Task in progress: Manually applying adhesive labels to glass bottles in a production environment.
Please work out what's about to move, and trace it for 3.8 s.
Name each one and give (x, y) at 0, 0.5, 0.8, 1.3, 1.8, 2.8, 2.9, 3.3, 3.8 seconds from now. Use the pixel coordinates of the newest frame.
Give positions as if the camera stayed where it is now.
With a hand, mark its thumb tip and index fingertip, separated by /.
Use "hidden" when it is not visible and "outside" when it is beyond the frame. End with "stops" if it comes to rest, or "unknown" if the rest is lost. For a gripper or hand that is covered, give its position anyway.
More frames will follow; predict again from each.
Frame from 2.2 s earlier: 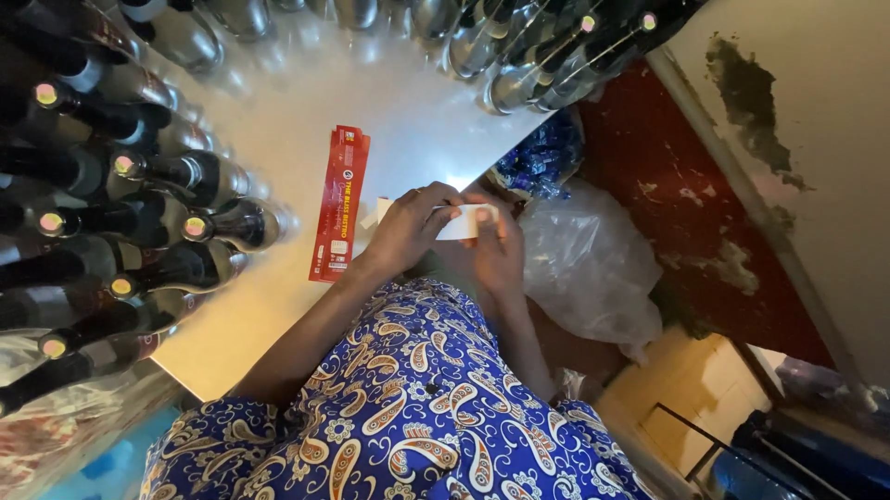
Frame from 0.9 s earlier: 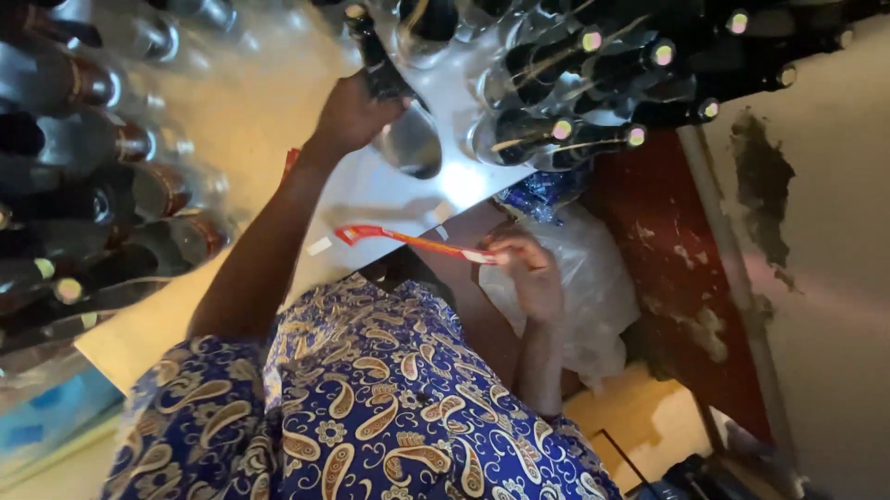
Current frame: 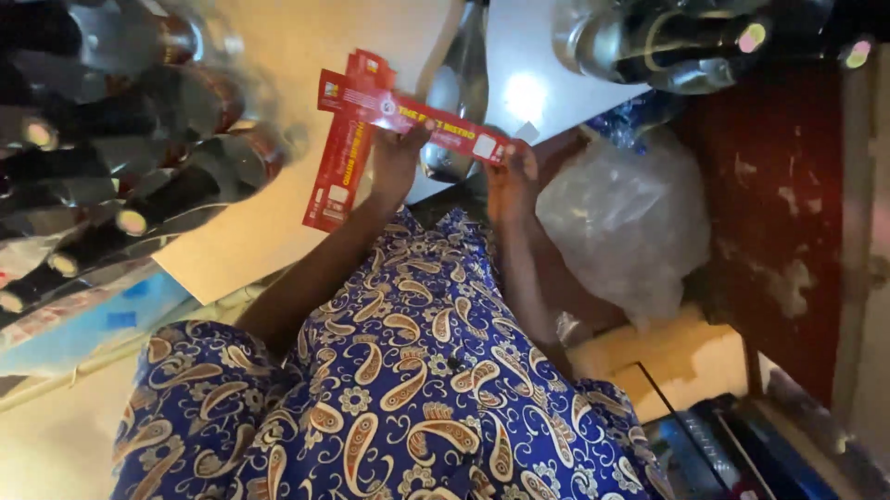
clear glass bottle with black neck: (456, 97) (452, 109) (450, 115) (453, 120) (431, 119) (412, 159) (421, 162) (462, 198) (483, 265)
red Bliss Bistro label strip: (414, 117) (414, 136) (415, 141) (416, 141) (410, 143) (392, 188) (401, 197) (419, 215) (435, 269)
left hand: (426, 141)/(422, 129) (423, 133)/(397, 119) (422, 134)/(394, 121) (420, 131)/(395, 124) (396, 140)/(410, 149) (380, 194)/(381, 172) (391, 172)/(405, 179) (403, 181)/(410, 178) (426, 272)/(408, 270)
right hand: (512, 147)/(514, 143) (504, 148)/(511, 141) (500, 148)/(505, 143) (487, 142)/(487, 137) (468, 130)/(461, 130) (460, 61)/(432, 73) (475, 53)/(444, 62) (573, 100)/(551, 102) (649, 238)/(630, 231)

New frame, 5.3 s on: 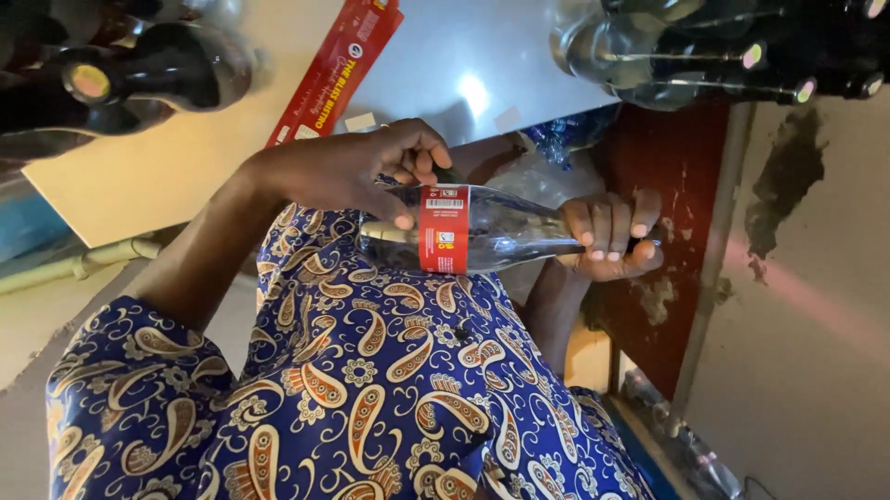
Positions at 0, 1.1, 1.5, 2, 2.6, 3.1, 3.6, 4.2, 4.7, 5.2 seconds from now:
clear glass bottle with black neck: (501, 231) (11, 247) outside (12, 214) stops
red Bliss Bistro label strip: (444, 229) (61, 216) (35, 205) (64, 189) stops
red Bliss Bistro label strip: (338, 72) (333, 81) (359, 79) (353, 72) (422, 80) (404, 97) (435, 56) (485, 33) (475, 133) (439, 66)
left hand: (412, 228)/(438, 164) (6, 227)/outside outside (238, 215)/(191, 185) (448, 64)/(446, 52) (434, 77)/(443, 60) (428, 25)/(428, 10) outside (521, 118)/(535, 103) (504, 90)/(513, 79)
right hand: (654, 249)/(644, 237) (383, 29)/(386, 20) outside outside (465, 92)/(487, 18) (500, 79)/(481, 52) (416, 171)/(432, 112) (559, 135)/(555, 104) (518, 138)/(511, 107) (503, 185)/(506, 158)

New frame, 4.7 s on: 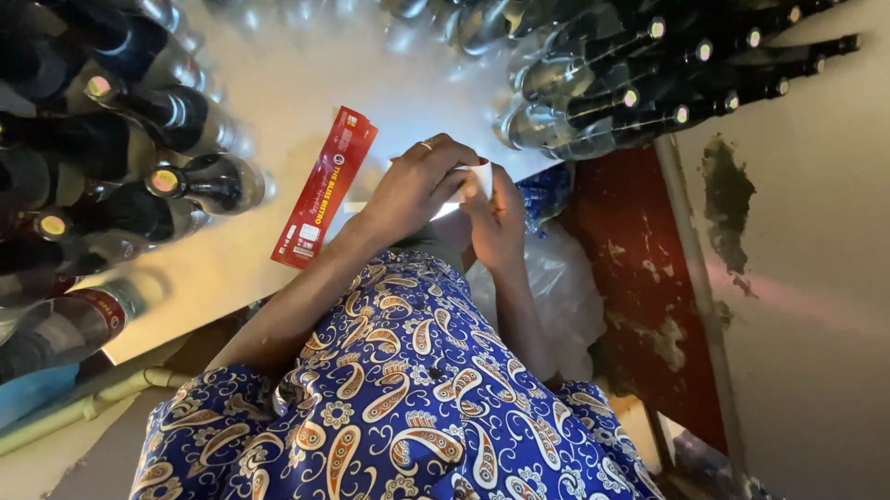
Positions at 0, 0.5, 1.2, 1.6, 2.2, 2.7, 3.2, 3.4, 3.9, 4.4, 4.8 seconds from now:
clear glass bottle with black neck: hidden hidden hidden hidden (433, 150) (426, 166) (420, 171) (421, 172) (421, 174) (413, 175) (402, 169)
red Bliss Bistro label strip: (438, 192) (402, 151) (500, 212) (488, 202) (398, 185) (397, 180) (390, 190) (389, 191) (388, 192) (381, 189) (379, 184)
left hand: (469, 173)/(477, 160) (453, 157)/(457, 148) (519, 63)/(511, 3) unknown
right hand: (468, 183)/(459, 165) (473, 235)/(471, 214) (540, 223)/(533, 216) (579, 202)/(575, 189) (477, 193)/(471, 191) (473, 194)/(472, 193) (459, 189)/(453, 193) (456, 187)/(449, 191) (454, 188)/(449, 191) (444, 182)/(436, 182) (437, 166)/(426, 174)

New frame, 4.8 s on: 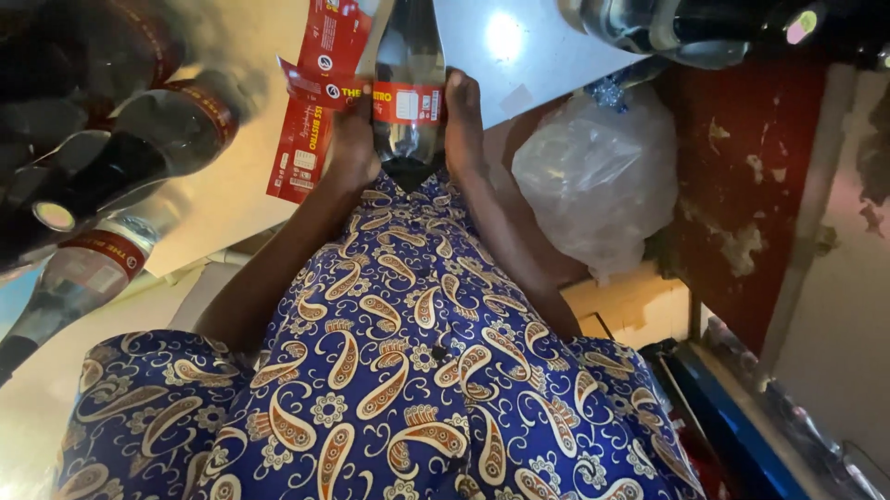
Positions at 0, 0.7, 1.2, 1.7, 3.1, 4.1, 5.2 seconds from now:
clear glass bottle with black neck: (409, 76) (399, 77) (412, 91) (464, 172) (488, 203) (487, 211) (455, 204)
red Bliss Bistro label strip: (378, 101) (372, 87) (401, 109) (423, 174) (461, 170) (462, 192) (410, 190)
left hand: (371, 83)/(381, 87) (365, 90)/(380, 92) (346, 119)/(361, 97) (394, 132)/(387, 144) (448, 247)/(435, 242) (438, 215)/(425, 209) (349, 213)/(326, 146)
right hand: (453, 82)/(446, 77) (431, 31)/(440, 6) outside (619, 56)/(581, 69) (643, 171)/(636, 179) (637, 191)/(633, 192) (581, 186)/(592, 187)

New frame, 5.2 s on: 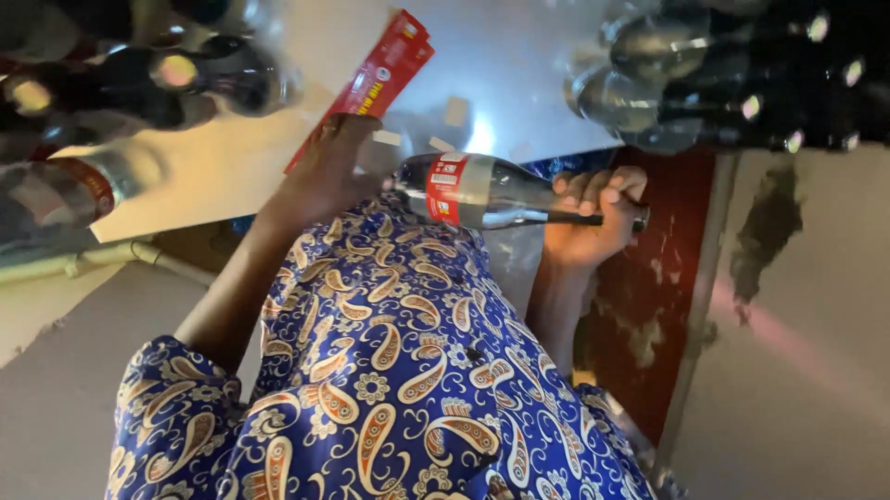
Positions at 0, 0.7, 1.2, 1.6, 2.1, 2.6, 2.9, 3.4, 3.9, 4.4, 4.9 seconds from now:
clear glass bottle with black neck: (501, 194) (135, 211) (102, 189) (111, 187) stops
red Bliss Bistro label strip: (445, 189) hidden hidden (173, 166) stops
red Bliss Bistro label strip: (369, 87) (369, 87) (369, 87) (361, 111) (468, 117) (428, 116) (412, 106) (471, 64) (535, 127) (514, 145) (493, 106)
left hand: (393, 193)/(389, 131) (182, 179)/(127, 185) (139, 173)/(75, 196) (279, 218)/(246, 224) (476, 94)/(476, 96) (474, 114)/(480, 95) (471, 106)/(472, 93) outside (505, 91)/(515, 25) (549, 168)/(552, 145) (545, 192)/(567, 184)
right hand: (607, 189)/(613, 193) (328, 126)/(324, 91) (455, 17)/outside (436, 28)/(429, 27) (543, 92)/(526, 84) (495, 117)/(506, 80) (554, 129)/(554, 107) (467, 182)/(472, 159) (574, 171)/(603, 150) (565, 172)/(545, 154) (581, 207)/(565, 190)

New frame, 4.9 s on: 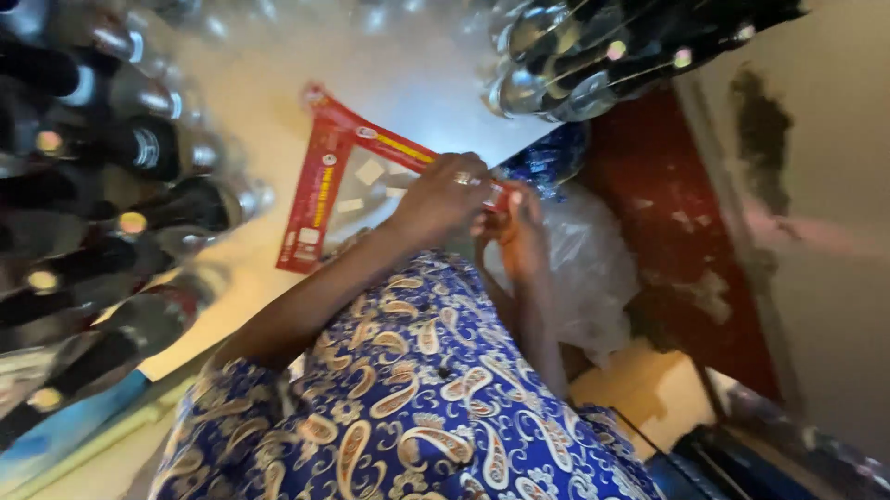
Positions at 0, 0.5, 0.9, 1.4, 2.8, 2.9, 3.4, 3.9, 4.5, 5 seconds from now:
clear glass bottle with black neck: hidden (569, 85) (443, 125) (440, 124) (436, 146) (435, 146) (431, 145) (408, 138) (405, 131) (410, 121)
red Bliss Bistro label strip: (403, 150) (490, 219) (488, 205) (399, 147) (391, 179) (390, 178) (385, 175) (366, 162) (368, 153) (371, 133)
left hand: (486, 199)/(498, 184) (579, 108)/(578, 60) (473, 82)/(449, 91) (435, 157)/(413, 127) (413, 155)/(386, 150) (412, 155)/(385, 150) (408, 147)/(384, 149) (372, 152)/(381, 162) (376, 145)/(384, 154) (376, 122)/(376, 126)
right hand: (521, 198)/(507, 189) (548, 225)/(540, 222) (585, 195)/(576, 181) (484, 166)/(481, 165) (470, 167)/(465, 169) (469, 166)/(464, 168) (461, 163)/(456, 167) (442, 148)/(435, 157) (426, 159)/(423, 137) (426, 57)/(407, 69)

